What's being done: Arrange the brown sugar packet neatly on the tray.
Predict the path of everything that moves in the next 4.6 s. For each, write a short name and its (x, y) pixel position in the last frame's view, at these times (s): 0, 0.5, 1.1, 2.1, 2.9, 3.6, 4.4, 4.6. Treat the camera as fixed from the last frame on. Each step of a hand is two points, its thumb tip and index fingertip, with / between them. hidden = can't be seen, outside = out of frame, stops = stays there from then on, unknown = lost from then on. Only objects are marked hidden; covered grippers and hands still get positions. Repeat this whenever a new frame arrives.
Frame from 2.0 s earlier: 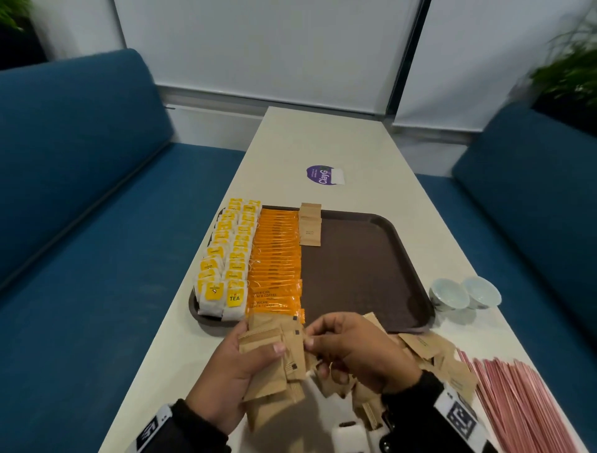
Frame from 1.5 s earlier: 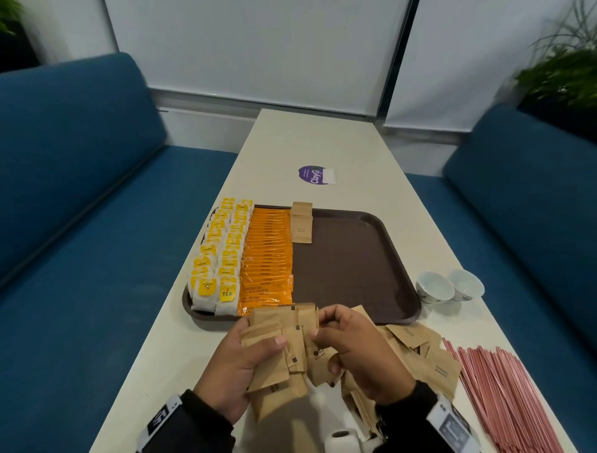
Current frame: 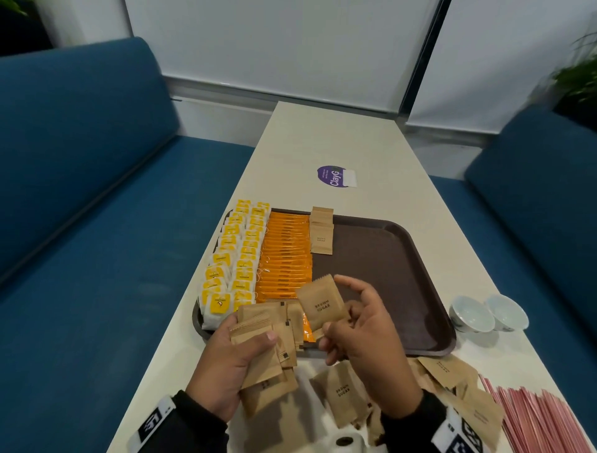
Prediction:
bunch of brown sugar packets: (268, 355) (266, 354) (259, 356) (293, 380) (276, 365) (278, 362) (290, 414) (280, 415)
brown sugar packet: (322, 302) (322, 279) (322, 244) (331, 248) hidden hidden hidden hidden
brown sugar packet: hidden hidden hidden (336, 352) (330, 245) (325, 251) stops
brown sugar packet: hidden hidden hidden hidden hidden hidden (316, 346) (311, 363)
left hand: (281, 342)/(271, 310) (275, 344)/(270, 311) (272, 354)/(263, 316) (309, 370)/(305, 329) (288, 350)/(280, 322) (291, 351)/(286, 320) (308, 397)/(301, 348) (302, 394)/(291, 357)
right hand: (326, 331)/(329, 283) (330, 280)/(329, 287) (327, 246)/(334, 251) (327, 346)/(331, 337) (331, 244)/(335, 249) (331, 229)/(337, 239) (331, 357)/(342, 354) (318, 382)/(325, 365)

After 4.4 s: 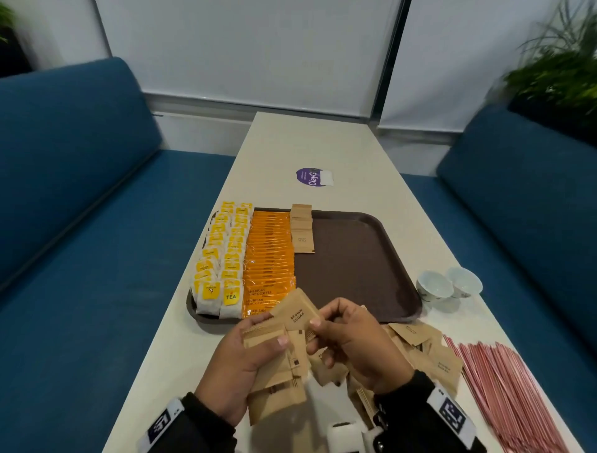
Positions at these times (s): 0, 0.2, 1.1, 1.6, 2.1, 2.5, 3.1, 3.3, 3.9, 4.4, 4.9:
bunch of brown sugar packets: (276, 368) (268, 372) (254, 344) (260, 340) (274, 318) (287, 334) (276, 334) (273, 330) (269, 321) (269, 326) (276, 325)
brown sugar packet: (296, 312) (292, 327) (306, 243) (303, 245) (300, 241) (300, 241) (300, 241) (300, 241) (300, 241) hidden hidden
brown sugar packet: hidden hidden hidden hidden hidden hidden (303, 317) (306, 309) (316, 242) (304, 249) (302, 244)
left hand: (290, 351)/(283, 316) (286, 352)/(276, 325) (265, 323)/(260, 304) (271, 320)/(263, 303) (267, 291)/(263, 280) (285, 320)/(286, 304) (282, 318)/(283, 291) (280, 316)/(279, 288) (271, 308)/(263, 284) (270, 314)/(263, 292) (285, 313)/(271, 290)
right hand: (309, 321)/(318, 318) (300, 343)/(305, 329) (312, 242)/(312, 234) (302, 238)/(310, 244) (273, 349)/(279, 316) (291, 350)/(294, 325) (313, 304)/(321, 307) (319, 303)/(330, 306) (321, 238)/(322, 244) (307, 246)/(311, 253) (299, 265)/(307, 269)

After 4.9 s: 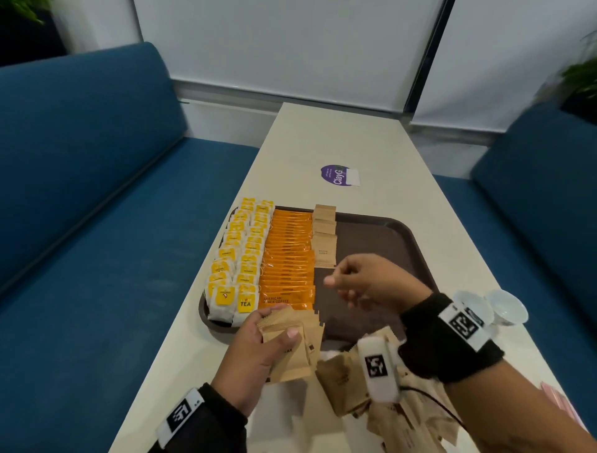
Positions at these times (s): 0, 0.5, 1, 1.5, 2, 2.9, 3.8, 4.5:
bunch of brown sugar packets: (292, 344) (294, 366) (301, 372) (286, 344) (275, 345) (297, 369) (277, 359) (288, 353)
brown sugar packet: hidden (332, 362) (338, 371) (342, 262) (325, 256) (328, 264) hidden hidden
brown sugar packet: hidden hidden hidden hidden hidden (336, 368) (327, 265) (327, 266)
left hand: (304, 333)/(289, 303) (304, 354)/(303, 323) (312, 357)/(312, 329) (286, 331)/(282, 307) (278, 335)/(273, 312) (318, 368)/(306, 331) (273, 348)/(283, 329) (285, 344)/(290, 321)
right hand: (322, 278)/(330, 283) (335, 372)/(340, 352) (331, 374)/(338, 324) (346, 261)/(349, 262) (326, 255)/(338, 265) (328, 359)/(327, 349) (333, 266)/(337, 262) (341, 243)/(345, 243)

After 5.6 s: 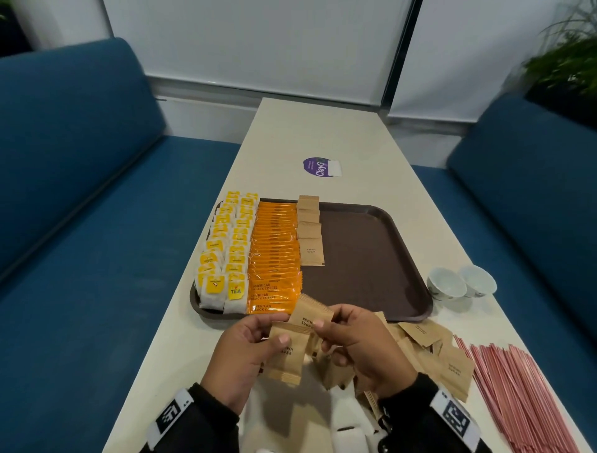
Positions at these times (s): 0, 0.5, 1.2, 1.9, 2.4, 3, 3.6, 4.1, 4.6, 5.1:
brown sugar packet: (311, 318) (320, 252) (313, 253) (313, 253) hidden hidden hidden hidden hidden hidden
brown sugar packet: (286, 353) (286, 336) (294, 326) (325, 285) (313, 259) stops
handful of brown sugar packets: hidden hidden hidden hidden hidden (355, 360) (381, 379) (382, 373) (383, 369) (357, 367)
left hand: (287, 340)/(288, 319) (286, 323)/(279, 305) (284, 307)/(280, 308) (297, 321)/(294, 311) (257, 362)/(259, 347) (332, 366)/(312, 327) (380, 417)/(363, 314) (385, 400)/(370, 319) (401, 384)/(391, 345) (368, 357)/(361, 332)
right hand: (313, 325)/(315, 323) (323, 245)/(325, 246) (323, 241)/(324, 245) (330, 289)/(331, 290) (321, 258)/(323, 263) (399, 280)/(406, 261) (403, 393)/(374, 343) (395, 395)/(379, 352) (398, 385)/(381, 362) (414, 342)/(408, 342)

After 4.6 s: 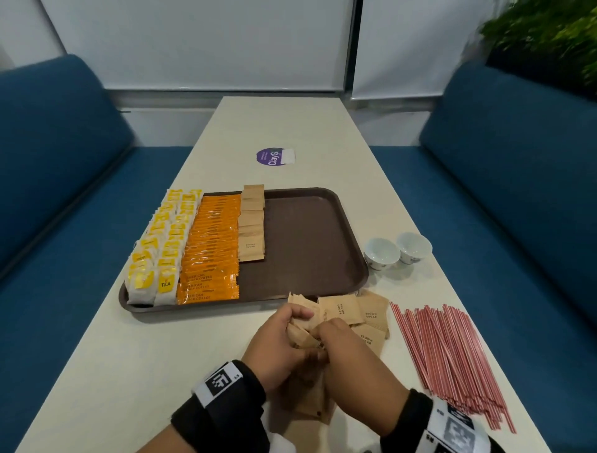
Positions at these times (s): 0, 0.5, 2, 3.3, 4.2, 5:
handful of brown sugar packets: (306, 341) (279, 342) (235, 328) (267, 361) (234, 342) (233, 338)
brown sugar packet: hidden (333, 312) (246, 247) hidden hidden hidden
brown sugar packet: hidden hidden (274, 252) (253, 251) (253, 251) hidden
brown sugar packet: hidden hidden hidden (273, 304) (259, 256) (253, 259)
left hand: (325, 354)/(314, 316) (291, 331)/(283, 307) (245, 309)/(236, 288) (285, 337)/(265, 315) (247, 328)/(234, 291) (245, 322)/(233, 288)
right hand: (318, 354)/(304, 334) (329, 310)/(322, 311) (276, 249)/(277, 246) (272, 307)/(280, 306) (267, 252)/(265, 244) (259, 247)/(258, 232)

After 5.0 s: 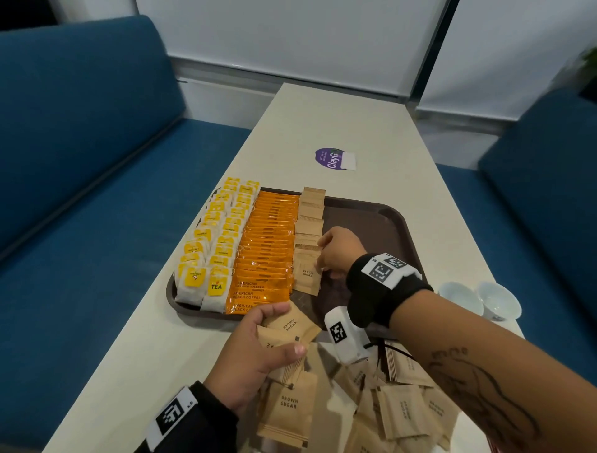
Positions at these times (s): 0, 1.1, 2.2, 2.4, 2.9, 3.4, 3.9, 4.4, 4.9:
handful of brown sugar packets: (286, 372) (324, 416) (278, 381) (282, 377) (320, 405) (306, 400) (282, 380) (288, 375) (309, 369)
brown sugar packet: (307, 274) (319, 283) hidden hidden hidden hidden hidden hidden hidden
brown sugar packet: (295, 324) (334, 342) (307, 283) (308, 285) (308, 285) (308, 285) hidden hidden hidden
brown sugar packet: hidden hidden hidden hidden (341, 326) (342, 305) (308, 291) (307, 291) (314, 301)
left hand: (304, 357)/(292, 310) (355, 396)/(332, 324) (296, 356)/(282, 309) (300, 350)/(283, 303) (344, 377)/(327, 320) (324, 366)/(307, 320) (298, 349)/(280, 309) (300, 340)/(281, 304) (310, 326)/(285, 297)
right hand: (317, 263)/(318, 245) (336, 345)/(337, 337) (319, 268)/(319, 260) (321, 259)/(324, 250) (350, 324)/(352, 330) (352, 299)/(351, 293) (312, 280)/(315, 272) (315, 275)/(327, 268) (315, 390)/(329, 355)

